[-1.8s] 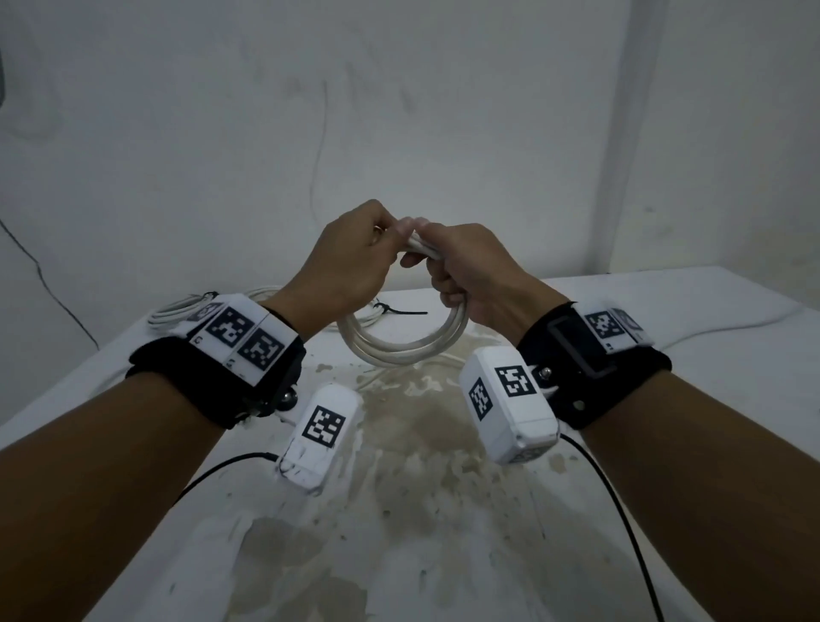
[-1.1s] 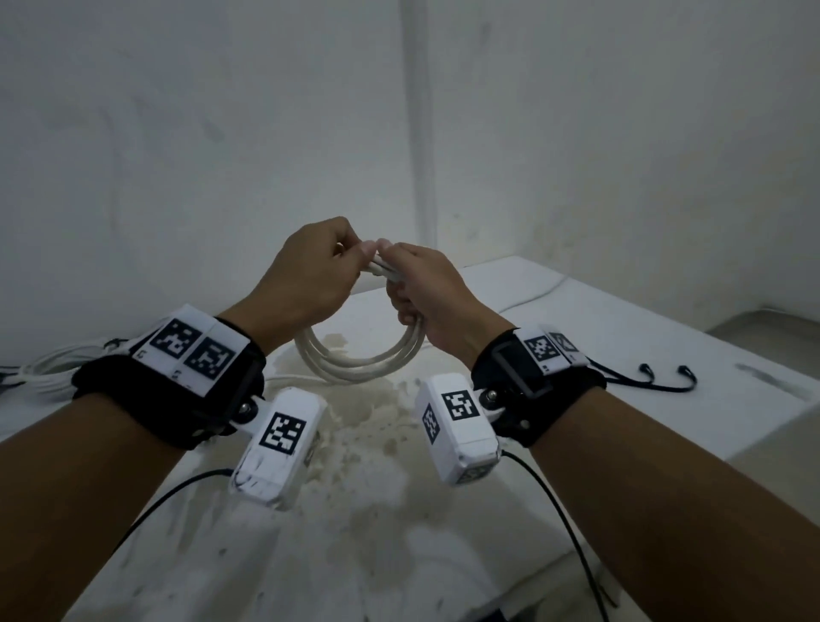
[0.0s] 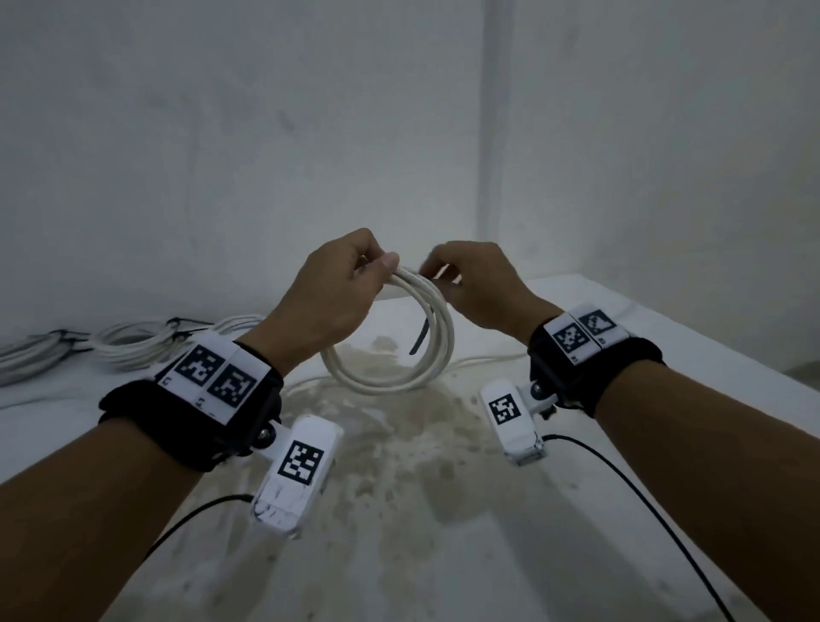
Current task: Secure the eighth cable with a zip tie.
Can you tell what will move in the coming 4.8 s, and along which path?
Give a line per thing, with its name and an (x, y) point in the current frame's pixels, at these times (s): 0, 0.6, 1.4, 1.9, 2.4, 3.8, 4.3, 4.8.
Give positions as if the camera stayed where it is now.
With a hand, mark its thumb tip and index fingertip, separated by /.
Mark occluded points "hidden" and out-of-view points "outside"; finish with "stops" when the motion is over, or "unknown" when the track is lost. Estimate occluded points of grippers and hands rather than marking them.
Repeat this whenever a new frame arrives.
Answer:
white cable: (388, 331) (267, 320) (261, 334) (279, 347) (268, 342) (275, 348) (291, 345) (294, 346)
black zip tie: (424, 327) (275, 238) (232, 280) (255, 279) (250, 289) (292, 283) (288, 262) (278, 266)
left hand: (394, 254)/(382, 278) (257, 248)/(264, 256) (228, 280)/(234, 288) (243, 278)/(253, 305) (233, 287)/(239, 306) (279, 283)/(292, 297) (267, 272)/(273, 303) (267, 277)/(275, 286)
right hand: (429, 284)/(425, 282) (260, 255)/(270, 258) (266, 298)/(238, 292) (261, 256)/(257, 267) (262, 274)/(251, 272) (291, 262)/(287, 265) (274, 236)/(290, 254) (269, 270)/(283, 283)

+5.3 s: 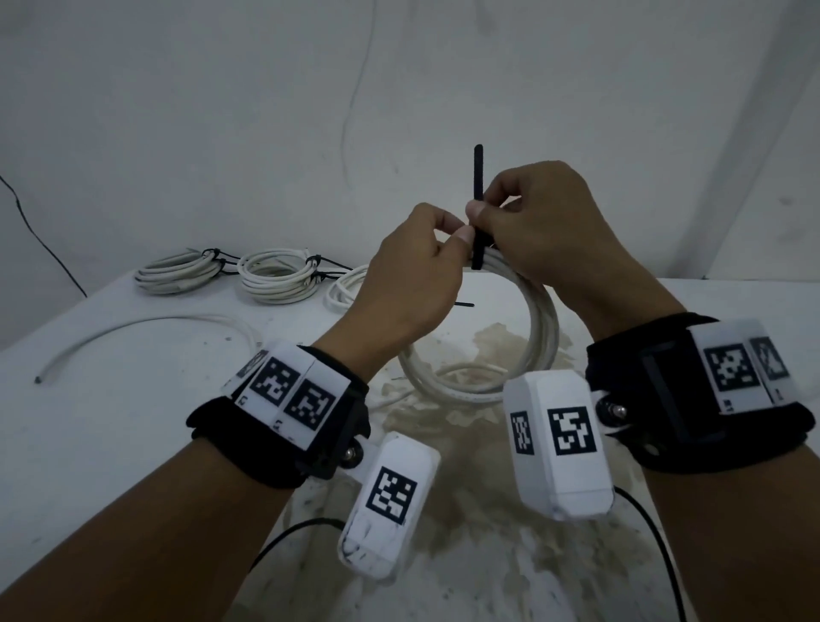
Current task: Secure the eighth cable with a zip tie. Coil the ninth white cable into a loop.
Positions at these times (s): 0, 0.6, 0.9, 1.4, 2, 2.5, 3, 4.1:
white cable: (479, 327) (467, 331) (463, 317) (480, 329) (432, 313) (372, 254) (368, 272) (373, 280)
black zip tie: (478, 209) (462, 200) (466, 191) (484, 204) (442, 190) (406, 205) (420, 246) (424, 271)
white cable: (464, 368) (464, 368) (464, 368) (464, 368) (464, 368) (464, 368) (464, 368) (234, 408)
left hand: (468, 217)/(468, 231) (437, 215)/(448, 227) (442, 206)/(450, 225) (465, 223)/(457, 273) (421, 198)/(417, 224) (322, 218)/(340, 233) (336, 278)/(329, 277) (184, 400)/(176, 433)
right hand: (467, 202)/(476, 224) (448, 250)/(455, 223) (451, 202)/(459, 223) (467, 200)/(483, 226) (427, 193)/(428, 212) (398, 199)/(390, 217) (405, 253)/(404, 260) (286, 385)/(300, 384)

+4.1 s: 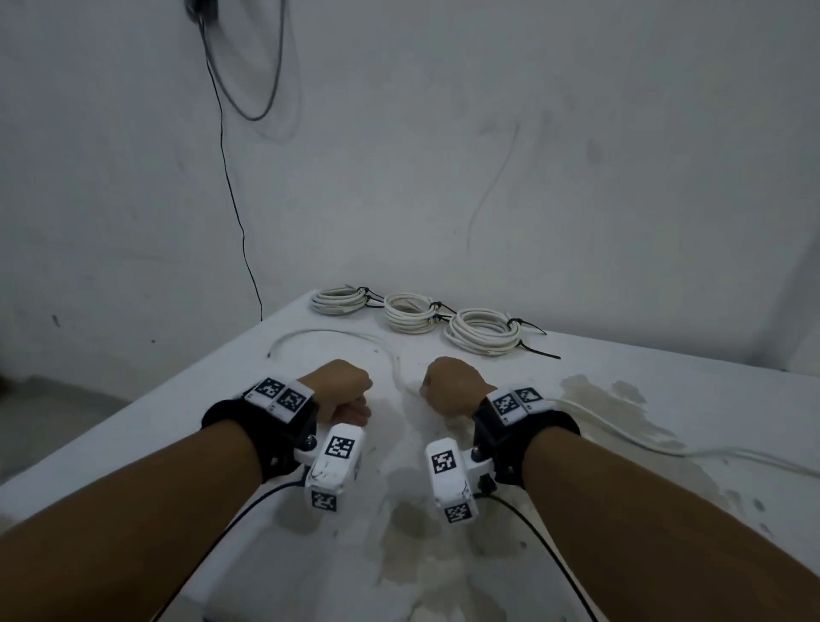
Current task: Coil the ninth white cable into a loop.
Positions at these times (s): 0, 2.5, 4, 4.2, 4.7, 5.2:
white cable: (413, 389) (514, 398) (553, 409) (539, 336) (554, 323) (545, 302)
left hand: (367, 383)/(363, 401) (403, 288)/(412, 287) (472, 294)/(473, 295) (552, 300)/(548, 326) (510, 276)/(516, 288) (561, 240)/(567, 251)
right hand: (426, 387)/(431, 390) (675, 424)/(688, 419) (681, 301)/(660, 314) (592, 246)/(573, 242) (613, 262)/(586, 293) (578, 247)/(561, 265)

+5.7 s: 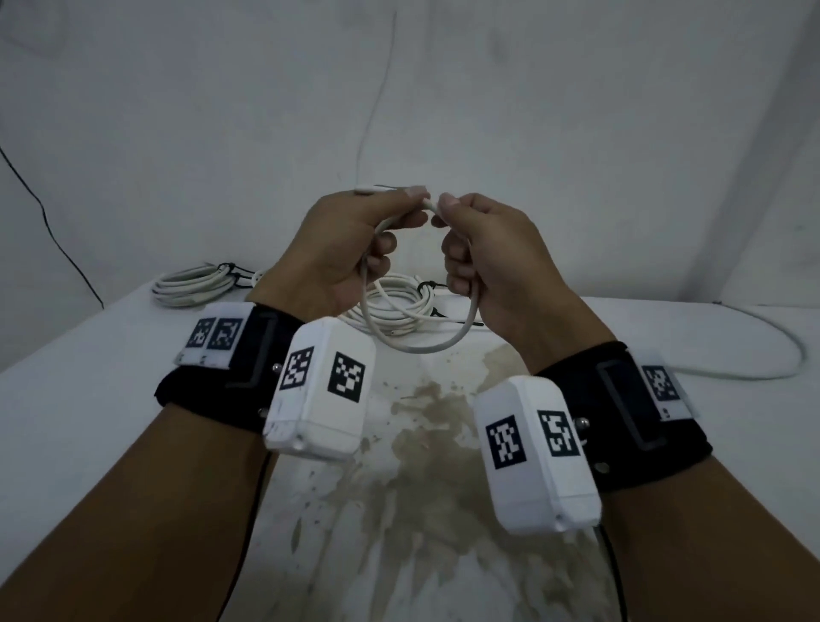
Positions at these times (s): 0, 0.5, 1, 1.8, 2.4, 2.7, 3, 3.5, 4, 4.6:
white cable: (420, 276) (418, 284) (426, 292) (433, 290) (515, 114) (545, 165) (647, 162) (480, 164) (452, 210) (416, 208)
left hand: (419, 193)/(422, 200) (420, 208)/(414, 220) (432, 218)/(429, 230) (442, 208)/(437, 222) (478, 235)/(502, 328) (459, 248)/(508, 280) (439, 252)/(458, 231) (365, 72)/(425, 94) (352, 139)/(388, 195) (383, 54)/(419, 99)
right hand: (444, 198)/(438, 223) (454, 227)/(442, 254) (441, 224)/(443, 262) (448, 212)/(451, 252) outside/(601, 36) (680, 75)/(653, 109) (782, 104)/(762, 133) (592, 92)/(586, 153) (558, 110)/(549, 155) (506, 117)/(500, 182)

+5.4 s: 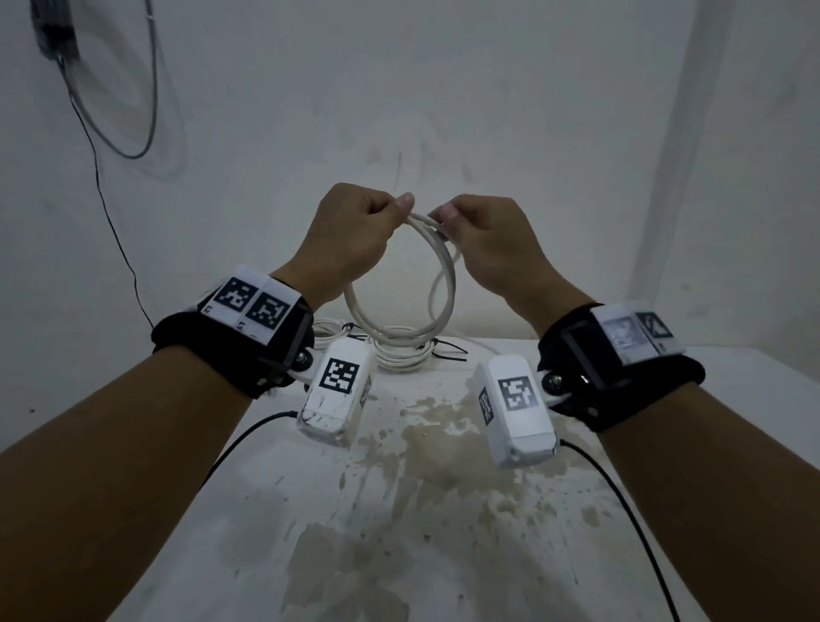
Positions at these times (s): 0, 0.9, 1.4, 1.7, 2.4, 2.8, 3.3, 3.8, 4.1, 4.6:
white cable: (401, 280) (421, 278) (462, 239) (499, 246) (464, 253) (429, 275) (430, 271) (410, 283) (397, 283) (398, 283)
left hand: (409, 191)/(395, 233) (411, 205)/(397, 227) (418, 292)/(438, 278) (421, 291)/(431, 288) (410, 245)/(431, 240) (388, 206)/(412, 236) (396, 215)/(416, 220) (400, 213)/(414, 242) (427, 217)/(424, 231) (417, 204)/(415, 230)
right hand: (444, 211)/(432, 230) (459, 222)/(456, 247) (530, 221)/(507, 235) (563, 230)/(541, 240) (523, 235)/(507, 250) (475, 241)/(467, 271) (477, 233)/(465, 263) (450, 240)/(442, 270) (436, 232)/(420, 268) (456, 216)/(443, 245)

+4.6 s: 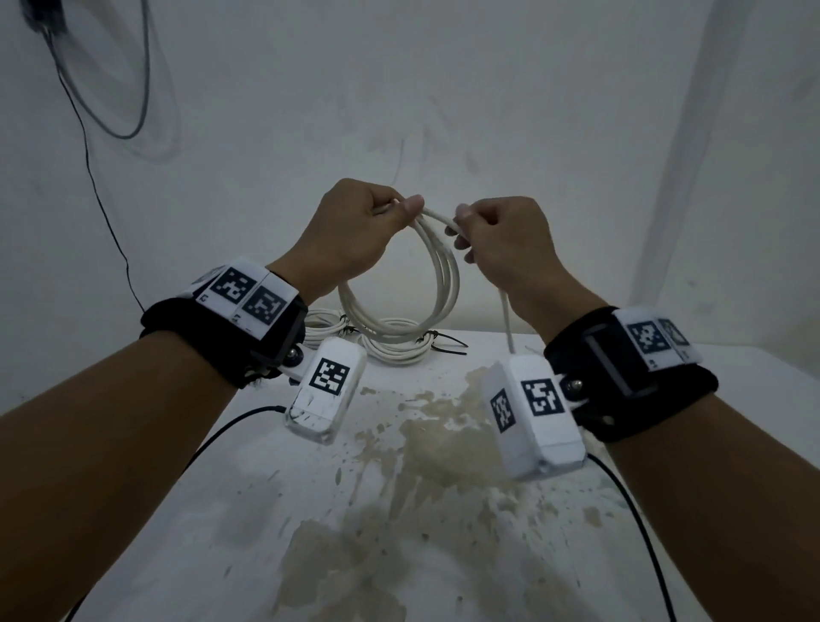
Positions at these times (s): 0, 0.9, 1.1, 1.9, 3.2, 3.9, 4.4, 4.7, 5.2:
white cable: (400, 273) (425, 261) (416, 264) (443, 248) (462, 254) (404, 268) (393, 278) (393, 281) (405, 265)
left hand: (422, 190)/(419, 218) (378, 202)/(398, 230) (361, 205)/(391, 224) (388, 225)/(388, 232) (412, 232)/(431, 230) (388, 197)/(405, 210) (424, 209)/(417, 227) (424, 227)/(419, 228) (405, 196)/(399, 220)
right hand: (462, 204)/(448, 234) (475, 214)/(461, 245) (465, 214)/(443, 254) (506, 217)/(481, 248) (528, 225)/(504, 260) (458, 221)/(447, 264) (446, 225)/(435, 268) (442, 222)/(429, 264) (472, 213)/(456, 247)

